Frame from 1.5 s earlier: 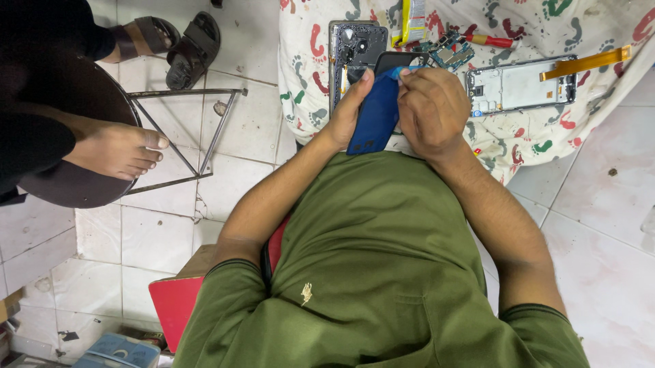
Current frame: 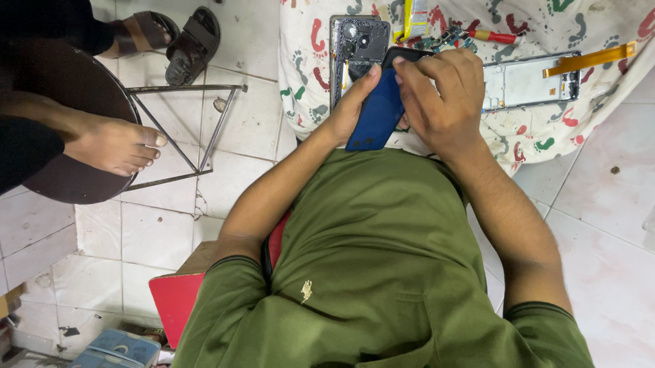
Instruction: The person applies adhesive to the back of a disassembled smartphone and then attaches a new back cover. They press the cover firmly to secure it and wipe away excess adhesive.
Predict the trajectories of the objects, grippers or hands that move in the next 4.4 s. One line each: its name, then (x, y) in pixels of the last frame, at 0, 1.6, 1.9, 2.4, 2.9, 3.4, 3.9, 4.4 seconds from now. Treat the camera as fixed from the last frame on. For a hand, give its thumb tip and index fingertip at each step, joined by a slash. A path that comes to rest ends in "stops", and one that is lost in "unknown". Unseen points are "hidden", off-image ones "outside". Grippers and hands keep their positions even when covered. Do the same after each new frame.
grey phone case: hidden hidden hidden hidden outside (554, 10) (565, 5) outside
left hand: (371, 66)/(408, 89) (381, 66)/(414, 85) (379, 63)/(415, 82) stops

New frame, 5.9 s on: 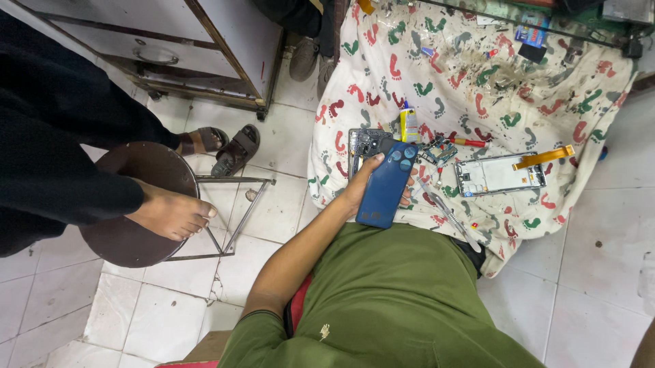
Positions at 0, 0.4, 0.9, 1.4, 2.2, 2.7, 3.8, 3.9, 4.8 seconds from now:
dark phone back cover: (385, 181) (382, 182) (381, 182) (380, 183) (378, 182) (373, 176) (366, 173) stops
blue protective film: (387, 184) (384, 185) (382, 184) (379, 186) (377, 187) (372, 188) (382, 221) (387, 232) (421, 234)
left hand: (380, 154)/(412, 170) (375, 159)/(409, 167) (372, 164)/(403, 170) (367, 165)/(390, 172) (362, 168)/(385, 169) (357, 168)/(380, 159) (347, 156)/(381, 152) stops
right hand: (435, 39)/(419, 16) (444, 125)/(429, 96) (388, 153)/(385, 139) (386, 159)/(386, 152) (382, 161)/(382, 157) (371, 170)/(372, 168) (398, 243)/(401, 240) (405, 252)/(406, 249) (463, 209)/(468, 207)

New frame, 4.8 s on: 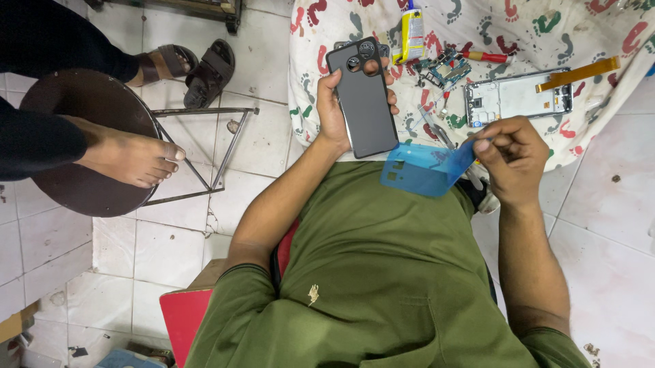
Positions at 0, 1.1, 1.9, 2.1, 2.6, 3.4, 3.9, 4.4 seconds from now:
dark phone back cover: (362, 98) (362, 95) (399, 90) (433, 84) (476, 80) (477, 86) (489, 124) (581, 84)
blue protective film: (427, 170) (522, 37) stops
blue-framed smartphone: (341, 46) (341, 46) (341, 46) (341, 46) (341, 46) (388, 82) (408, 86) (434, 89)
left hand: (336, 71)/(379, 65) (332, 73)/(373, 61) (339, 91)/(359, 52) (376, 92)/(378, 71) (382, 115)/(404, 89) (373, 118)/(354, 50) (390, 99)/(370, 55) (344, 78)/(405, 55)
right hand: (481, 138)/(489, 135) (454, 107)/(470, 73) (423, 116)/(419, 96) (454, 114)/(454, 92) (486, 115)/(491, 96) (486, 122)/(490, 101) (545, 123)/(476, 110) (607, 138)/(551, 90)

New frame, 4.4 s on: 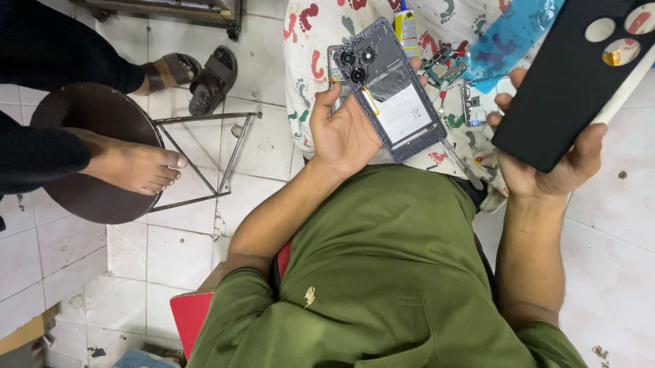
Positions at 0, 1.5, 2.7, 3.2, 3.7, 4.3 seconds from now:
dark phone back cover: (578, 77) (385, 112) (385, 112) (385, 113) (386, 113) (350, 110)
blue-framed smartphone: (390, 91) hidden hidden hidden hidden (270, 65)
left hand: (336, 81)/(397, 55) (307, 124)/(375, 67) (332, 121)/(374, 67) (333, 119)/(376, 67) (335, 117)/(373, 69) (333, 106)/(336, 74)
right hand: (607, 132)/(548, 83) (368, 158)/(376, 124) (375, 157)/(377, 124) (375, 157)/(375, 122) (376, 157)/(376, 122) (405, 162)/(421, 128)

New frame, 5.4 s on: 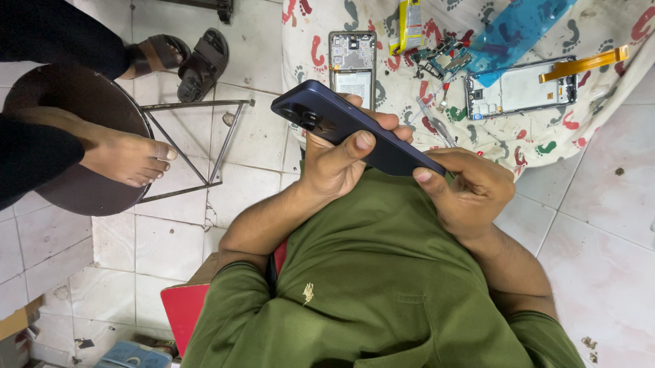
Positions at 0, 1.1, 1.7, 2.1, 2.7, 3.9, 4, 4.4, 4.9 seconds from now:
dark phone back cover: (358, 130) (358, 131) (360, 143) (364, 165) (388, 180) (410, 160) (408, 159) (389, 157) (388, 155)
blue-framed smartphone: (359, 127) (359, 128) (361, 139) (364, 162) (388, 176) (410, 157) (408, 156) (389, 154) (388, 152)
left hand: (366, 139)/(362, 99) (377, 142)/(371, 110) (396, 166)/(391, 143) (403, 187)/(410, 158) (413, 192)/(420, 168) (393, 162)/(417, 140) (393, 160)/(415, 138) (377, 152)/(385, 139) (368, 152)/(372, 146)
right hand: (421, 169)/(430, 156) (417, 167)/(424, 158) (409, 170)/(426, 162) (409, 177)/(440, 146) (419, 179)/(433, 155) (407, 163)/(433, 147) (404, 161)/(430, 144) (399, 154)/(414, 137) (388, 157)/(402, 144)

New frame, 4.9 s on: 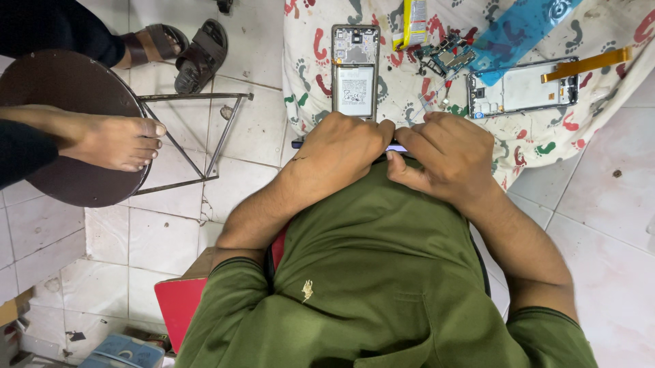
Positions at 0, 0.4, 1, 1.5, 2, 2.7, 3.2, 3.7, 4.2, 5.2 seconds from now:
dark phone back cover: (391, 150) (401, 143) (404, 153) (397, 150) (405, 145) (418, 163) (406, 140) (388, 148) (405, 198) (427, 173)
blue-framed smartphone: (391, 147) (401, 140) (404, 150) (397, 147) (405, 141) (418, 159) (406, 137) (390, 145) (405, 193) (427, 169)
left hand: (370, 147)/(375, 141) (369, 139)/(368, 132) (372, 154)/(374, 145) (373, 154)/(375, 145) (402, 148)/(408, 128) (374, 138)/(397, 122) (422, 152)/(420, 118) (392, 154)/(380, 130) (415, 195)/(417, 173) (410, 174)/(413, 153)
right hand: (391, 151)/(406, 139) (424, 140)/(435, 137) (404, 149)/(431, 149) (386, 151)/(404, 141) (427, 142)/(441, 137) (455, 162)/(457, 150) (444, 155)/(452, 142) (414, 177)/(436, 172) (421, 217)/(452, 177) (427, 177)/(463, 154)

